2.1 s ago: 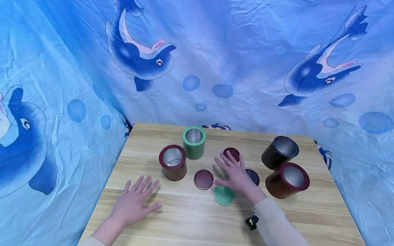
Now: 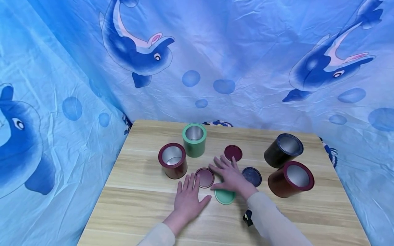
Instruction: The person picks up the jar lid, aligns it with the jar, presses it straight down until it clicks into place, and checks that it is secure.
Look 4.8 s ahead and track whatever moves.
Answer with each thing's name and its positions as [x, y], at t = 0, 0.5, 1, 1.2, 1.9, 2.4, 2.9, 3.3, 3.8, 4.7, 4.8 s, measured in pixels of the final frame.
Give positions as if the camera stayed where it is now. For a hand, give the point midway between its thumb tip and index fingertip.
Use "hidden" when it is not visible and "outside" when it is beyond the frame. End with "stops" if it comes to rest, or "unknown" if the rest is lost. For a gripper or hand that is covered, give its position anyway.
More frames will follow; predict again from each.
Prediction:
dark red round lid: [204, 178] [205, 178] [204, 181] [203, 184] [201, 190] [201, 196] [201, 199] [201, 200] [201, 201] [195, 200] [194, 199]
left hand: [201, 187] [199, 187] [198, 189] [197, 192] [193, 195] [193, 201] [191, 203] [191, 204] [192, 204] [186, 205] [184, 204]
right hand: [207, 178] [207, 180] [207, 183] [207, 186] [203, 192] [203, 198] [203, 201] [203, 202] [202, 203] [196, 203] [195, 202]

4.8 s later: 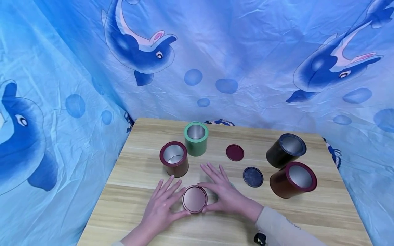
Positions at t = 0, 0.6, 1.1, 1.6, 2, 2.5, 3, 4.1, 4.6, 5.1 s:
dark red round lid: [195, 199] [187, 185] [186, 173] [183, 165] [179, 163] [174, 161] [172, 160] stops
left hand: [185, 204] [176, 186] [171, 172] [168, 163] [165, 160] [163, 157] stops
right hand: [196, 202] [189, 183] [184, 170] [180, 161] [178, 159] [175, 156] [175, 155] stops

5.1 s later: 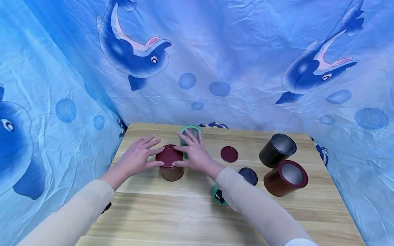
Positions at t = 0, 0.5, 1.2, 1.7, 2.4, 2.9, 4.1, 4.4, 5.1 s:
left hand: [159, 158] [159, 158] [159, 155] [184, 160] [211, 182] [214, 189] [214, 193] stops
right hand: [169, 156] [169, 157] [173, 154] [204, 162] [225, 182] [225, 189] [225, 193] stops

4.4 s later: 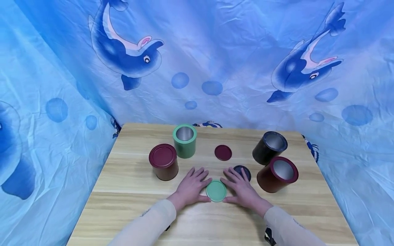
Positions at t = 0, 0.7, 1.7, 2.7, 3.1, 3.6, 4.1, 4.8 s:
green round lid: [216, 191] [217, 191] [215, 191] [215, 189] [216, 182] [211, 170] [201, 154] [189, 138]
left hand: [208, 191] [209, 191] [207, 192] [205, 190] [206, 182] [201, 169] [191, 154] [179, 139]
right hand: [218, 191] [218, 193] [217, 193] [217, 192] [218, 184] [214, 171] [203, 156] [191, 139]

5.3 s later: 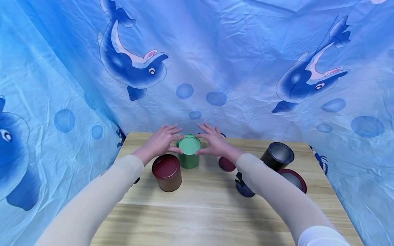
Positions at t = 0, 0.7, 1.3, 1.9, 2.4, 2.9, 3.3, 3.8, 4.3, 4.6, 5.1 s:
left hand: [180, 145] [179, 144] [178, 145] [178, 144] [179, 144] [179, 144] [180, 144] [180, 143] [197, 143] [211, 148] [219, 161]

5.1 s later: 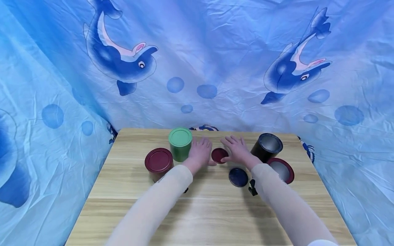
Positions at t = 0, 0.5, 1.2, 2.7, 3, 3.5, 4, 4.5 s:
dark red round lid: [220, 156] [220, 155] [220, 154] [220, 156] [220, 155] [220, 154] [223, 151] [224, 146]
left hand: [211, 154] [214, 155] [214, 156] [213, 157] [213, 157] [214, 157] [216, 153] [217, 148]

